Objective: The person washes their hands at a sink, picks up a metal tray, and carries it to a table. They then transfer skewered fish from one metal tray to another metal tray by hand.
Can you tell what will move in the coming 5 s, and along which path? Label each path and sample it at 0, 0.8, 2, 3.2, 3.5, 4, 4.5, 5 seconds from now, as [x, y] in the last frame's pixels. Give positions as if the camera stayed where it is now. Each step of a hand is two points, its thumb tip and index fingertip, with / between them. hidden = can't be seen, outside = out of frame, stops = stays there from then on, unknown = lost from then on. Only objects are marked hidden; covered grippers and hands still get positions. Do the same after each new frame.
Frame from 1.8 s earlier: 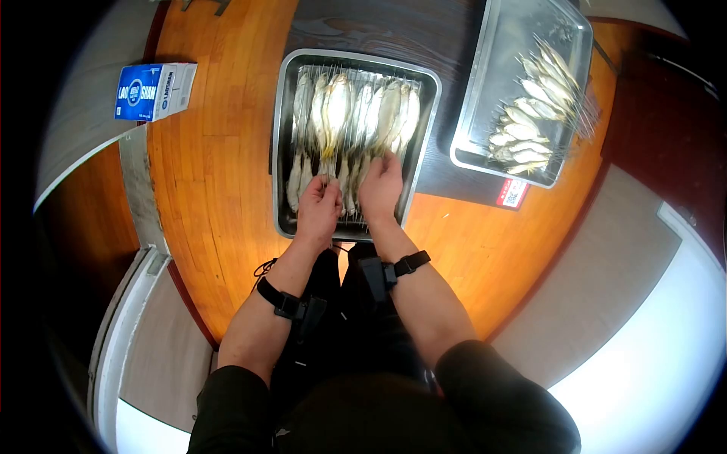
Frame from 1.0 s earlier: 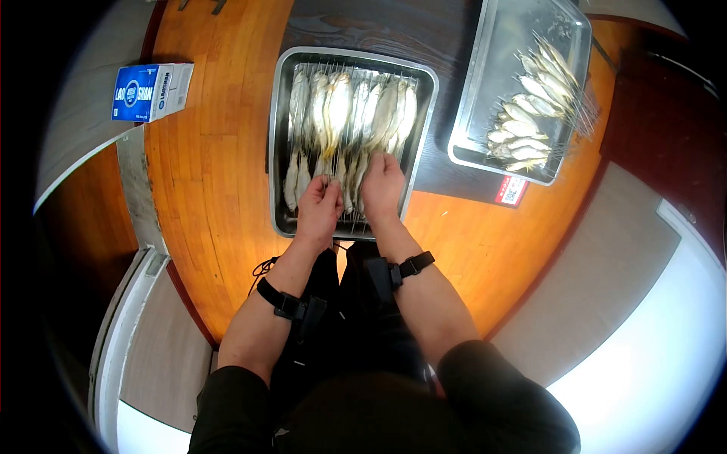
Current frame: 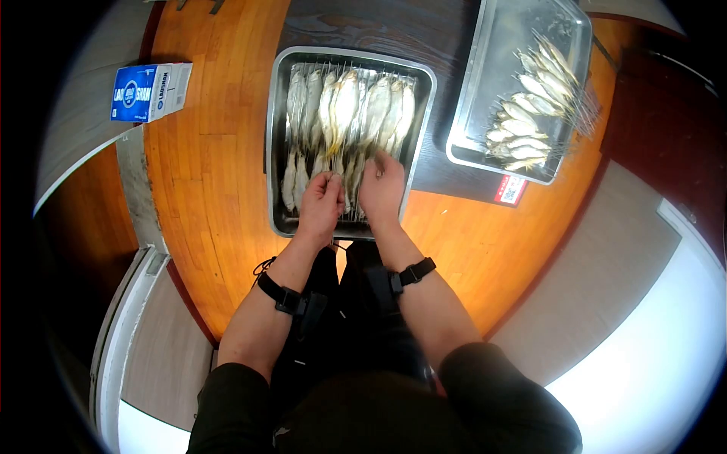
bunch of skewered fish: [340, 107] [357, 111] [344, 109] [327, 110] [318, 106] [333, 106] stops
skewered fish: hidden hidden hidden [366, 110] [351, 109] stops
left hand: [339, 173]/[340, 181] [352, 172]/[358, 178] [338, 177]/[343, 177] [323, 185]/[326, 180] [316, 180]/[320, 176] [327, 176]/[331, 172] [330, 169]/[328, 165] [327, 174]/[318, 164]
right hand: [377, 156]/[385, 148] [362, 156]/[362, 154] [363, 157]/[367, 147] [364, 157]/[362, 152] [350, 152]/[348, 148] [351, 163]/[352, 158] [358, 171]/[357, 167] [525, 179]/[525, 176]

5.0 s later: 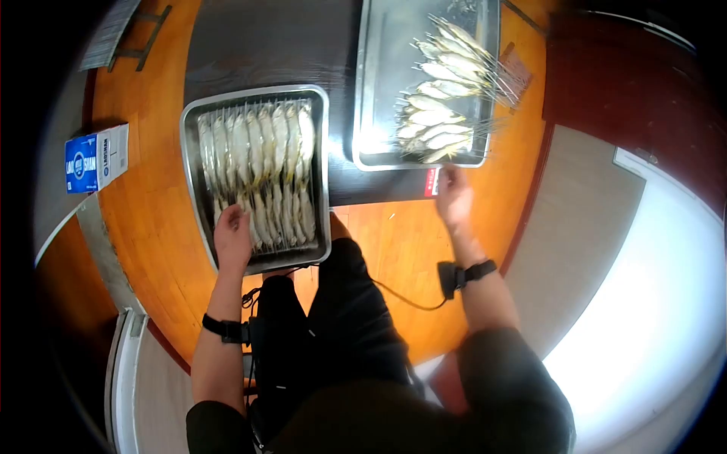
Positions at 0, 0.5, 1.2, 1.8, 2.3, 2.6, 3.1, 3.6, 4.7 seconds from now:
bunch of skewered fish: [442, 135] [442, 135] [442, 135] [443, 138] [437, 136] [445, 143] [333, 152] [264, 158] [222, 175]
left hand: [246, 212]/[238, 204] [269, 204]/[263, 201] [300, 200]/[295, 198] [301, 202]/[295, 200] [309, 199]/[305, 198] [314, 201]/[308, 200] [333, 215]/[336, 212] [268, 213]/[282, 209] [242, 235]/[245, 228]
right hand: [441, 168]/[442, 165] [480, 135]/[475, 123] [476, 129]/[471, 125] [477, 134]/[473, 128] [474, 144]/[471, 135] [483, 160]/[481, 152] [368, 185]/[370, 175] [272, 205]/[280, 191] [269, 193]/[267, 189]

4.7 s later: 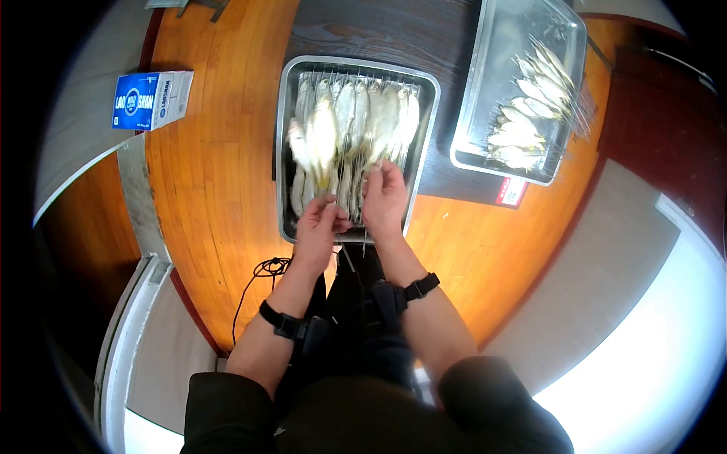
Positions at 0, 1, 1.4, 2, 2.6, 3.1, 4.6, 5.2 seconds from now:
bunch of skewered fish: [315, 138] [281, 134] [307, 128] [299, 130] [271, 131] [269, 131] [261, 131] [274, 133]
skewered fish: [385, 123] [333, 112] stops
skewered fish: hidden hidden hidden [340, 120] [316, 112] stops
left hand: [332, 202]/[335, 196] [293, 193]/[299, 186] [309, 182]/[315, 179] [302, 188]/[307, 183] [277, 190]/[282, 184] [276, 189]/[281, 183] [266, 187]/[273, 180] [277, 189]/[285, 182]
right hand: [372, 166]/[370, 163] [313, 164]/[316, 159] [311, 170]/[313, 164] [332, 167]/[331, 159] [311, 155]/[313, 147] [315, 158]/[316, 151] [293, 149]/[287, 155] [292, 176]/[295, 169]

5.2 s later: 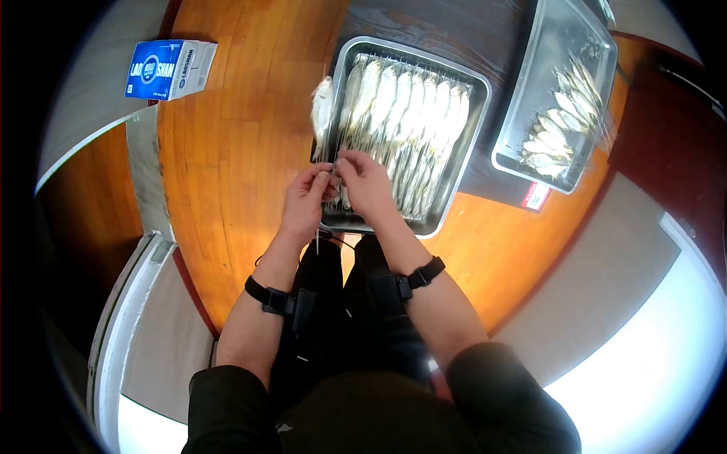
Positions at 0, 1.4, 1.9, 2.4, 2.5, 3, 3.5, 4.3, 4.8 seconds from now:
bunch of skewered fish: [321, 111] [353, 92] stops
pair of skewered fish: [552, 129] [552, 129] [551, 133] [546, 131] [547, 129] [550, 130] [550, 122] [571, 120] [577, 124]
left hand: [325, 170]/[333, 165] [482, 223]/[475, 215] [490, 227]/[482, 220] [483, 239]/[476, 232] [481, 245]/[474, 237] [476, 262]/[469, 253] [478, 261]/[468, 253] [476, 266]/[468, 258] [482, 266]/[477, 258]
right hand: [343, 159]/[344, 151] [605, 128]/[603, 125] [583, 156]/[583, 152] [573, 155]/[573, 146] [574, 155]/[574, 144] [578, 153]/[578, 143] [580, 144]/[580, 137] [596, 154]/[594, 151] [598, 160]/[596, 158]

